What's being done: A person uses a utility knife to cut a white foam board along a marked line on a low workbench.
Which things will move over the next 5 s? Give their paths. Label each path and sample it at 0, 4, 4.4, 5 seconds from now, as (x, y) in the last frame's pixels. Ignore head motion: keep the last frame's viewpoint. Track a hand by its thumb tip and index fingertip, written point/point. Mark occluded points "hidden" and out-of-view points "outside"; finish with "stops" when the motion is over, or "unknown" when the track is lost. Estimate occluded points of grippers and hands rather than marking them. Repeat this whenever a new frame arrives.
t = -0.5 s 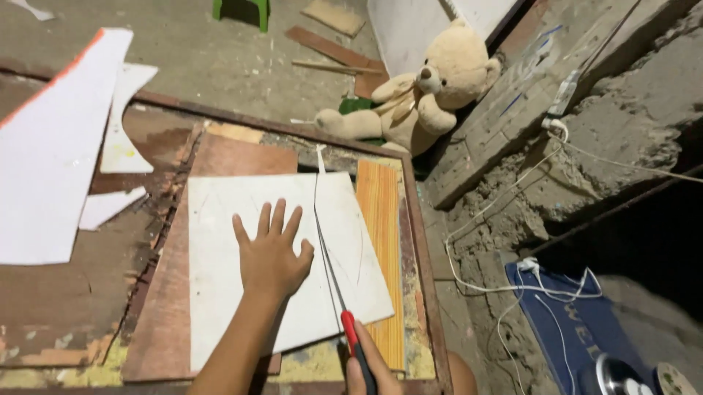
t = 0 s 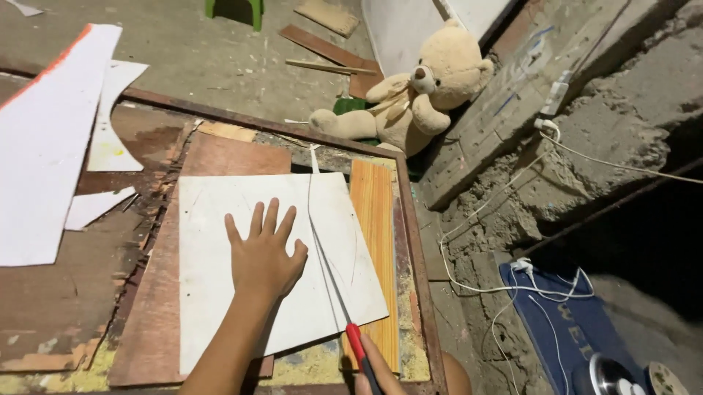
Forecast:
left hand: (299, 238)/(290, 204) (302, 251)/(291, 213) (305, 256)/(295, 217) (308, 259)/(299, 220)

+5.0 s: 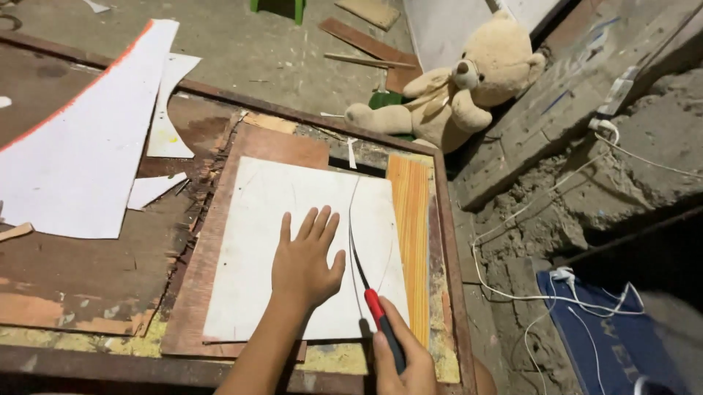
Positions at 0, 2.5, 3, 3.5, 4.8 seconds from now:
long-bladed knife with red and black handle: (371, 296) hidden (365, 247) (390, 300) hidden

